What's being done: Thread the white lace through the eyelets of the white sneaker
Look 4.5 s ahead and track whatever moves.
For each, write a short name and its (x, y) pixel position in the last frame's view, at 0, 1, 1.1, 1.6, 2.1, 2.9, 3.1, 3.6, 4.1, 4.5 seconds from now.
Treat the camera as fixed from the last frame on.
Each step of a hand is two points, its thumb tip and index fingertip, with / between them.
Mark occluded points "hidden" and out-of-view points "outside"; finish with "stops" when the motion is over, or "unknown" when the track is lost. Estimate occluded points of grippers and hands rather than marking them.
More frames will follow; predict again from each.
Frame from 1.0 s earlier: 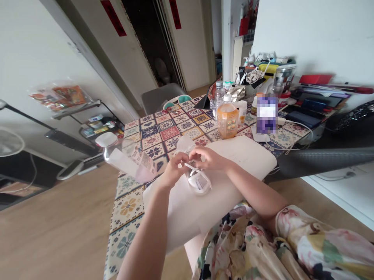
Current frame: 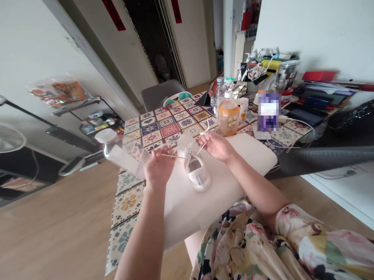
left hand: (155, 148)/(164, 158) (191, 158)/(188, 157) (192, 159)/(188, 159) (188, 158)/(186, 158) (189, 156)/(182, 155) (169, 150)/(169, 150) (181, 157)/(180, 165) (184, 164)/(182, 168) (179, 159)/(180, 160) (184, 156)/(181, 155)
right hand: (207, 133)/(209, 140) (190, 156)/(190, 160) (192, 154)/(191, 159) (193, 158)/(189, 158) (188, 159)/(185, 158) (214, 128)/(219, 141) (197, 148)/(206, 154) (195, 157)/(199, 159) (195, 149)/(194, 152) (188, 153)/(186, 153)

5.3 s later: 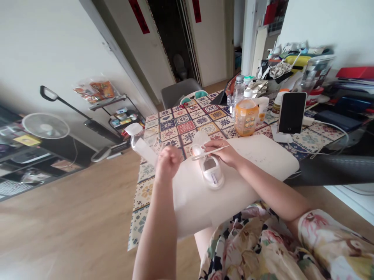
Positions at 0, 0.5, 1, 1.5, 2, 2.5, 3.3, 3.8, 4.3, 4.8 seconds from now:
white shoelace: (200, 154) (201, 153) (202, 152) (203, 149) (203, 149) (205, 150) (206, 150) (206, 149) (203, 151) (207, 153)
left hand: (167, 151)/(172, 159) (196, 162)/(196, 166) (203, 155)/(206, 155) (202, 150)/(204, 152) (207, 154)/(196, 149) (209, 153)/(203, 150) (207, 153)/(204, 148) (207, 151)/(205, 149) (205, 151)/(203, 151) (202, 150)/(202, 151)
right hand: (204, 151)/(203, 149) (204, 151)/(203, 150) (206, 150)/(205, 147) (205, 149)/(208, 146) (204, 150)/(208, 149) (205, 148)/(208, 150) (207, 153)/(204, 151) (207, 151)/(207, 153) (207, 154)/(204, 153) (210, 161)/(213, 162)

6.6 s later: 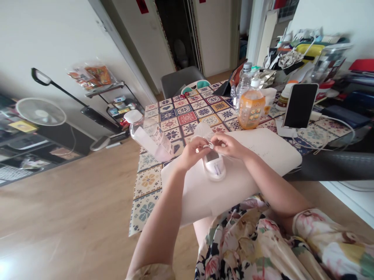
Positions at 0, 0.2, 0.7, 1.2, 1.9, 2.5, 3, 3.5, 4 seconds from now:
left hand: (211, 149)/(207, 149) (205, 143)/(204, 151) (169, 135)/(177, 135) (210, 146)/(208, 144) (208, 144)/(206, 144) (184, 131)/(182, 137) (192, 142)/(190, 142) (200, 153)/(196, 158) (192, 149)/(193, 151)
right hand: (213, 149)/(213, 147) (210, 147)/(213, 148) (245, 115)/(240, 120) (209, 149)/(208, 150) (210, 149)/(210, 149) (230, 126)/(227, 130) (240, 119)/(241, 133) (212, 146)/(218, 147) (222, 142)/(222, 144)

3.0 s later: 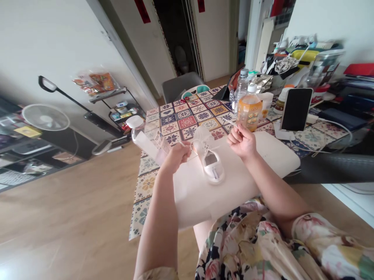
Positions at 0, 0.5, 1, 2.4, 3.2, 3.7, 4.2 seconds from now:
left hand: (192, 146)/(190, 146) (199, 156)/(196, 162) (192, 153)/(192, 155) (208, 148)/(204, 148) (206, 146)/(203, 149) (202, 144)/(201, 148) (199, 144)/(198, 145)
right hand: (238, 123)/(239, 136) (211, 149)/(217, 150) (221, 145)/(221, 148) (209, 146)/(208, 141) (207, 149)/(207, 148) (209, 161)/(213, 161) (209, 154)/(210, 152)

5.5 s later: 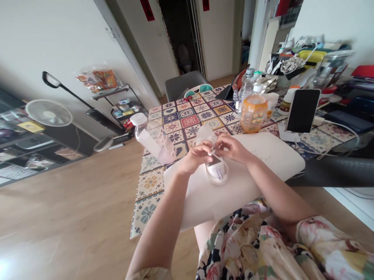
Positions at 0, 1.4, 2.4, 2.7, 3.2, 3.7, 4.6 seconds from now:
left hand: (214, 160)/(210, 157) (212, 151)/(210, 148) (208, 145)/(205, 148) (207, 144)/(202, 147) (188, 134)/(183, 142) (203, 152)/(200, 160) (199, 145)/(199, 149)
right hand: (214, 152)/(217, 151) (214, 151)/(208, 150) (212, 150)/(209, 149) (214, 148)/(213, 148) (242, 122)/(243, 134) (215, 148)/(222, 151) (228, 139)/(226, 146)

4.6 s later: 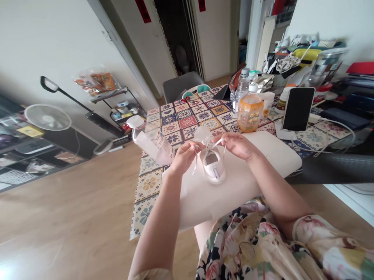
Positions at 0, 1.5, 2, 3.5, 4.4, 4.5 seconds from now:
left hand: (196, 146)/(196, 150) (211, 149)/(206, 148) (209, 148)/(206, 145) (205, 146)/(200, 141) (198, 146)/(198, 146) (202, 150)/(203, 149)
right hand: (224, 139)/(222, 146) (207, 144)/(208, 146) (210, 147)/(207, 144) (207, 160)/(211, 160) (205, 151)/(204, 151) (204, 150)/(204, 152)

